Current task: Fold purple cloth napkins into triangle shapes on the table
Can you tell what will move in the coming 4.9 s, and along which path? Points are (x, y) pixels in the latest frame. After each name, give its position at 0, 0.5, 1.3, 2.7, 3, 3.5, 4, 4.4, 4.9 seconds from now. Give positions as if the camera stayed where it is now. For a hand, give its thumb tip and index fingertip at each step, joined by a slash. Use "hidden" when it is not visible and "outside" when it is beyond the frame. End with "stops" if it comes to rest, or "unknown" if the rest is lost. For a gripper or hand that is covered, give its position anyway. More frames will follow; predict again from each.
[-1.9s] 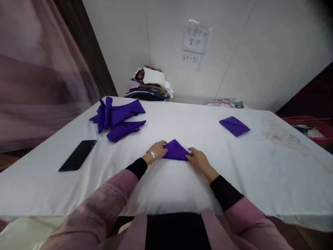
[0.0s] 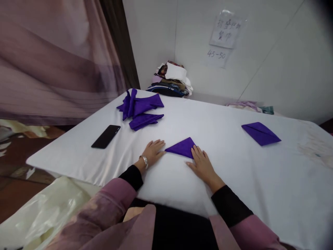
purple cloth napkin: (184, 148) (184, 148) (185, 148) (185, 148) (189, 149) (185, 148) (191, 149) stops
left hand: (165, 151)/(166, 143) (167, 150)/(167, 150) (166, 149)/(168, 152) (171, 141)/(173, 136) (192, 151)/(191, 139) (176, 149)/(174, 138) (195, 154)/(194, 141) (193, 153)/(192, 141) (193, 153)/(192, 140)

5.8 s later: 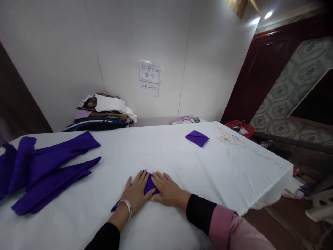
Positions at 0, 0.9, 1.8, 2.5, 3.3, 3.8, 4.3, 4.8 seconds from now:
purple cloth napkin: (149, 185) (140, 190) (151, 187) (141, 189) (137, 193) (138, 190) (136, 186) (141, 184)
left hand: (153, 189)/(149, 174) (148, 192)/(151, 176) (154, 189)/(149, 174) (149, 192)/(151, 175) (121, 206)/(113, 192) (132, 193)/(131, 191) (130, 187)/(128, 187) (140, 180)/(141, 172)
right hand: (150, 201)/(151, 177) (137, 196)/(138, 174) (167, 197)/(167, 177) (138, 193)/(137, 174) (138, 195)/(139, 178) (138, 197)/(139, 178) (135, 191)/(137, 173) (137, 191)/(138, 173)

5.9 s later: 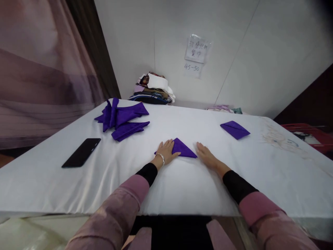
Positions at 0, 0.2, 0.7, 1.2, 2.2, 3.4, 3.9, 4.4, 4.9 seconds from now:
purple cloth napkin: (178, 149) (178, 148) (175, 149) (168, 150) (167, 149) (169, 150) (173, 148) (174, 149) (178, 149)
left hand: (180, 153)/(174, 142) (180, 153)/(175, 142) (177, 154)/(176, 142) (162, 158)/(158, 146) (158, 156)/(160, 149) (156, 154)/(156, 157) (181, 150)/(179, 140) (181, 149)/(175, 139) (179, 150)/(175, 141)
right hand: (196, 150)/(197, 143) (202, 145)/(201, 139) (170, 151)/(170, 140) (169, 152)/(170, 142) (169, 152)/(170, 142) (169, 156)/(168, 144) (170, 156)/(169, 142) (172, 156)/(171, 141) (187, 161)/(186, 149)

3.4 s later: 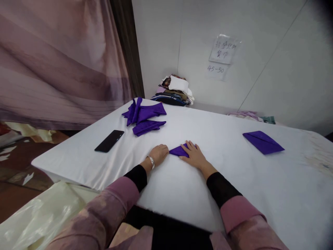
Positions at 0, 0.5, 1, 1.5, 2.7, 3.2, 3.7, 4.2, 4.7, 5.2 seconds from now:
purple cloth napkin: (181, 151) (185, 150) (186, 151) (190, 152) (192, 160) (189, 160) (190, 161) (188, 163) (188, 162) (193, 161)
left hand: (168, 152)/(168, 155) (194, 153)/(193, 142) (194, 153)/(188, 141) (191, 153)/(189, 143) (185, 173)/(194, 171) (192, 186)/(198, 168) (190, 172)/(192, 169) (171, 155)/(171, 154) (175, 152)/(176, 150) (195, 161)/(196, 154)
right hand: (180, 157)/(181, 145) (182, 157)/(182, 144) (183, 158)/(185, 142) (198, 167)/(199, 153) (212, 155)/(207, 149) (186, 157)/(186, 149) (192, 159)/(195, 150) (193, 160)/(195, 150) (192, 160)/(194, 150) (212, 152)/(212, 147)

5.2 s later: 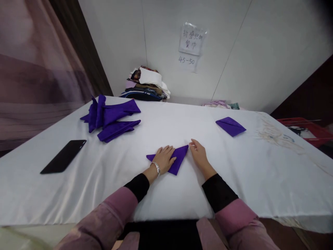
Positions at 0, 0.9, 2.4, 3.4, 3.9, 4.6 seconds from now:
left hand: (175, 158)/(176, 149) (175, 158)/(177, 149) (174, 159)/(178, 150) (152, 165)/(152, 152) (151, 161)/(163, 155) (162, 155)/(164, 154)
right hand: (190, 145)/(190, 140) (187, 145)/(188, 139) (169, 158)/(170, 146) (168, 160)/(169, 148) (168, 159)/(169, 147) (173, 155)/(171, 145)

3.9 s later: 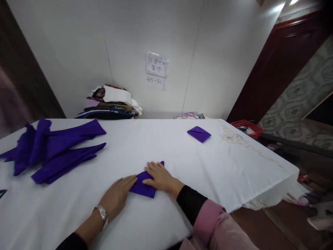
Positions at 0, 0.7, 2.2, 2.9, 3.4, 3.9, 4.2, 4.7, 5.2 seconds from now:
purple cloth napkin: (145, 183) (147, 177) (147, 174) stops
left hand: (122, 192)/(138, 179) (135, 180)/(138, 178) (151, 178)/(149, 165) (150, 182)/(151, 168) (153, 182)/(150, 167) (153, 179)/(150, 167) (152, 178)/(150, 167) (152, 180)/(150, 169) (152, 182)/(151, 169)
right hand: (143, 183)/(144, 169) (148, 176)/(145, 165) (155, 175)/(156, 164) (140, 191)/(141, 170) (161, 180)/(160, 166) (168, 180)/(166, 173) (167, 175)/(164, 174) (172, 174)/(166, 173) (164, 187)/(160, 176)

